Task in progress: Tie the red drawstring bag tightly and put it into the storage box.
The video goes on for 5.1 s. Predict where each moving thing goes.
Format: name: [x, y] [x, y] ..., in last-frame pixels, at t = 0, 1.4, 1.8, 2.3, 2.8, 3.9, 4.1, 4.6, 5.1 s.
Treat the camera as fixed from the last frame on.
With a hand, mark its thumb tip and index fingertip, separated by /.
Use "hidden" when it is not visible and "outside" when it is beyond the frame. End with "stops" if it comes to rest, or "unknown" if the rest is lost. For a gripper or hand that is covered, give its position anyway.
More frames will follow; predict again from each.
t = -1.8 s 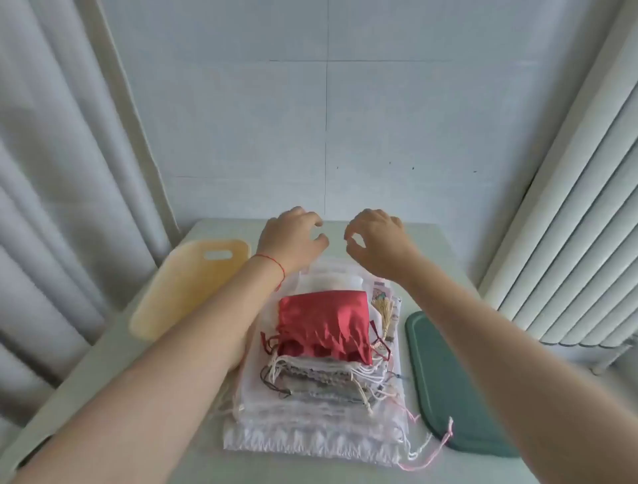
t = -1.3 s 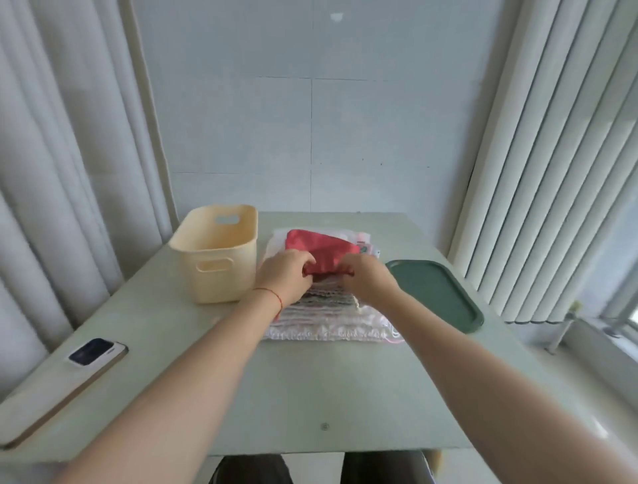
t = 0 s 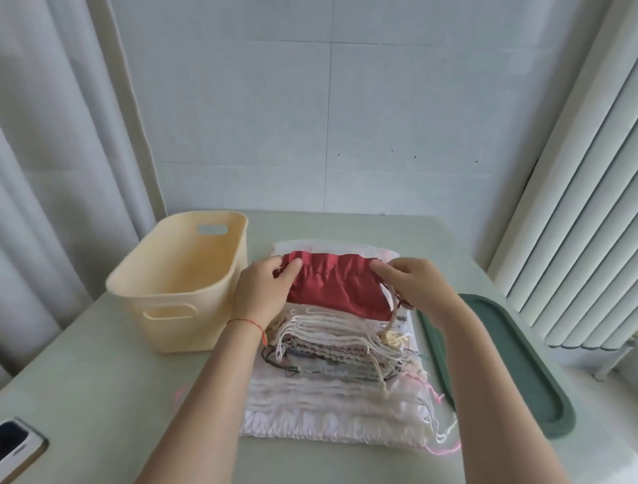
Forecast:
red satin drawstring bag: [336, 283] [345, 291] [344, 284] [345, 284] [339, 292] [351, 300] [335, 299] [323, 301] [330, 297]
left hand: [295, 257]/[281, 282] [278, 283]/[292, 281] [269, 275]/[269, 292] [270, 237]/[267, 254] [278, 252]/[290, 255] [312, 232]/[341, 264] [316, 264]/[326, 265] [319, 264]/[327, 267] [311, 270]/[320, 261]
right hand: [370, 262]/[389, 287] [421, 270]/[415, 263] [438, 264]/[429, 265] [443, 242]/[441, 254] [437, 240]/[437, 261] [364, 240]/[363, 245] [391, 241]/[389, 242] [333, 301]/[340, 280] [381, 260]/[369, 268]

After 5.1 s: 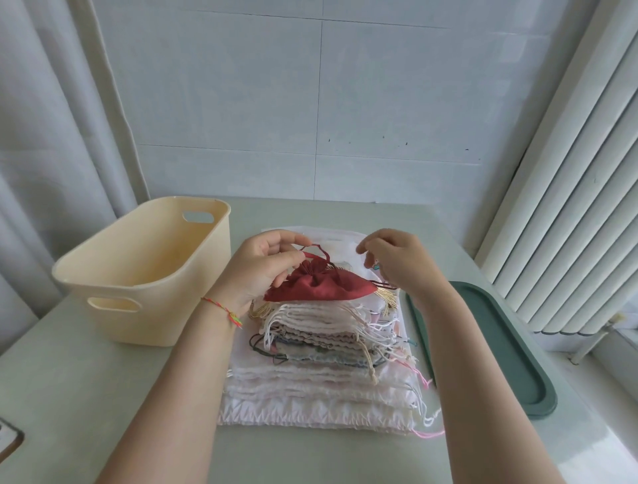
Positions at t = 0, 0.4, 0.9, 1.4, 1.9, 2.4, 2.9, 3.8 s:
red satin drawstring bag: [319, 282] [316, 283] [326, 290] [322, 291] [343, 297] [335, 294] stops
left hand: [300, 255]/[309, 246] [302, 255]/[309, 244] [316, 267]/[319, 276] [293, 235]/[306, 253] [330, 246]/[338, 262] [315, 238]/[330, 255] [316, 242]/[329, 250] [334, 271]/[337, 249]
right hand: [371, 245]/[360, 253] [342, 254]/[342, 260] [397, 221]/[391, 230] [366, 270]/[366, 279] [337, 224]/[339, 243] [363, 240]/[348, 233] [345, 242]/[344, 259] [351, 264]/[334, 245]

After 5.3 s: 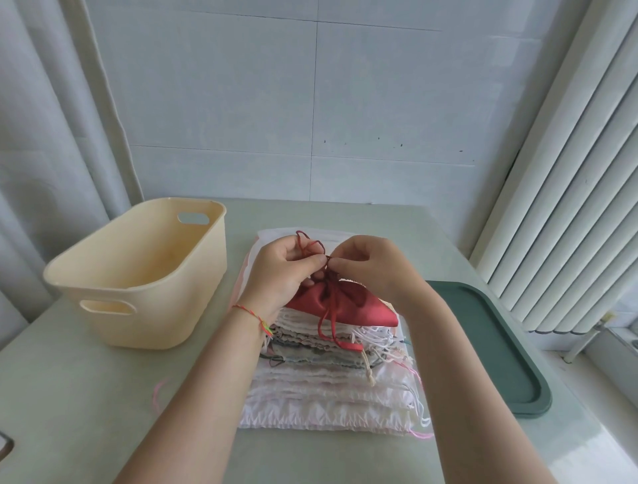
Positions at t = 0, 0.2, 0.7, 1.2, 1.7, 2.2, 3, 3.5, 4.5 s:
red satin drawstring bag: [341, 303] [340, 306] [340, 307] [340, 302] [340, 307] [338, 294] [337, 279] [346, 272] [336, 267]
left hand: [322, 259]/[321, 254] [323, 265]/[323, 258] [323, 259]/[321, 258] [316, 265]/[322, 258] [323, 260]/[320, 253] [300, 233]/[308, 258] [263, 230]/[274, 248] [313, 247]/[319, 243] [312, 245]/[294, 274]
right hand: [332, 262]/[332, 261] [338, 261]/[328, 263] [331, 263]/[333, 268] [330, 258]/[330, 264] [323, 267]/[325, 269] [374, 213]/[378, 231] [366, 256]/[363, 248] [378, 249]/[373, 242] [356, 251]/[362, 248]

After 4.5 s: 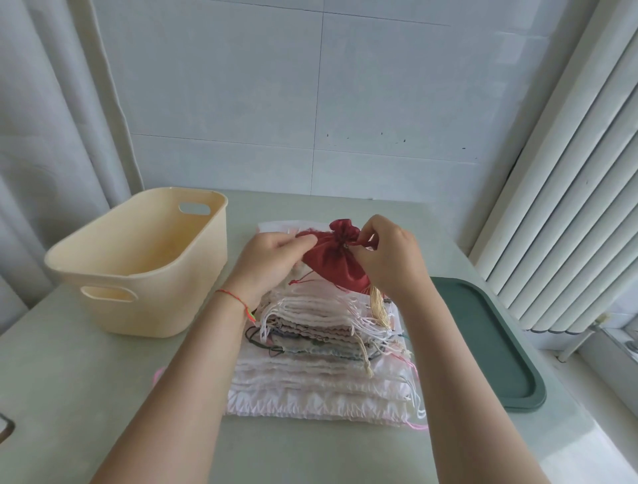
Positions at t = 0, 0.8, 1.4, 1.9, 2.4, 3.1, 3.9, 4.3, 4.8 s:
red satin drawstring bag: [337, 259] [342, 278] [327, 283] [326, 278] [325, 281] [327, 281] [324, 279] [319, 286] [321, 283]
left hand: [314, 237]/[295, 265] [331, 268]/[339, 253] [314, 248]/[312, 261] [313, 249]/[318, 248] [328, 245]/[308, 247] [329, 255]/[330, 254] [324, 242]/[328, 252] [319, 243]/[316, 265] [320, 256]/[318, 266]
right hand: [357, 244]/[363, 242] [340, 244]/[356, 261] [329, 259]/[321, 252] [337, 257]/[339, 245] [331, 260]/[338, 253] [331, 252]/[331, 245] [330, 252]/[328, 245] [325, 256]/[322, 250] [333, 249]/[327, 250]

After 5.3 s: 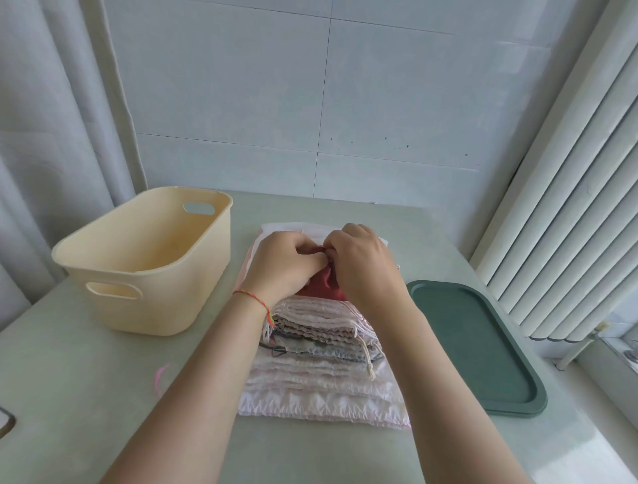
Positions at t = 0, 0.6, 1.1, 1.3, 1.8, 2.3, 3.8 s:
red satin drawstring bag: [323, 282] [321, 283] [327, 283] [337, 283] [341, 287] [349, 283] [143, 228]
cream plastic storage box: [146, 259] [146, 259] [146, 259] [146, 259] [146, 259] [146, 259] [164, 272]
left hand: [326, 255]/[325, 264] [321, 256]/[321, 269] [314, 252]/[321, 249] [322, 244]/[325, 234] [331, 253]/[329, 255] [322, 275]/[319, 272] [185, 277]/[144, 204]
right hand: [342, 265]/[337, 262] [344, 271]/[335, 265] [334, 252]/[329, 256] [338, 254]/[335, 261] [339, 250]/[333, 251] [374, 236]/[361, 236] [194, 197]/[179, 205]

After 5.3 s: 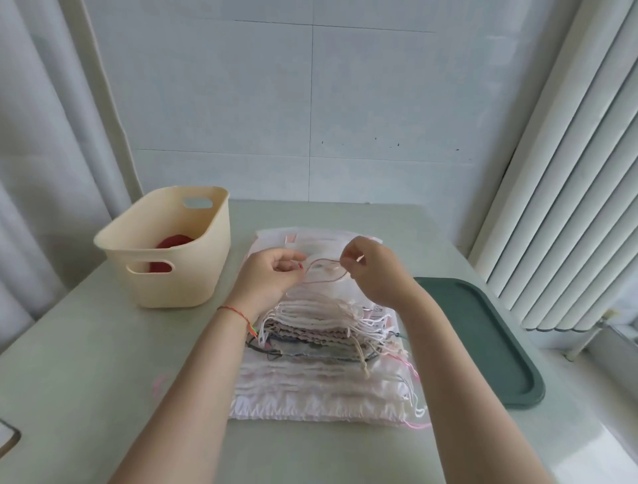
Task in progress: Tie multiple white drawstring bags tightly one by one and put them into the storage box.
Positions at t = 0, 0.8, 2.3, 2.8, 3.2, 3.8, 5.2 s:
small white mesh bag with pink drawstring: [324, 271] [316, 279] [311, 287] [308, 283] [314, 282] [302, 288] [308, 300]
left hand: [304, 271]/[308, 258] [323, 238]/[320, 246] [330, 241]/[333, 253] [318, 239]/[329, 239] [332, 239]/[333, 241] [328, 241]/[330, 245] [330, 265]/[330, 258]
right hand: [345, 256]/[343, 260] [306, 262]/[311, 252] [353, 215]/[342, 215] [335, 232]/[324, 239] [338, 216]/[342, 202] [321, 247]/[323, 253] [318, 252]/[311, 244]

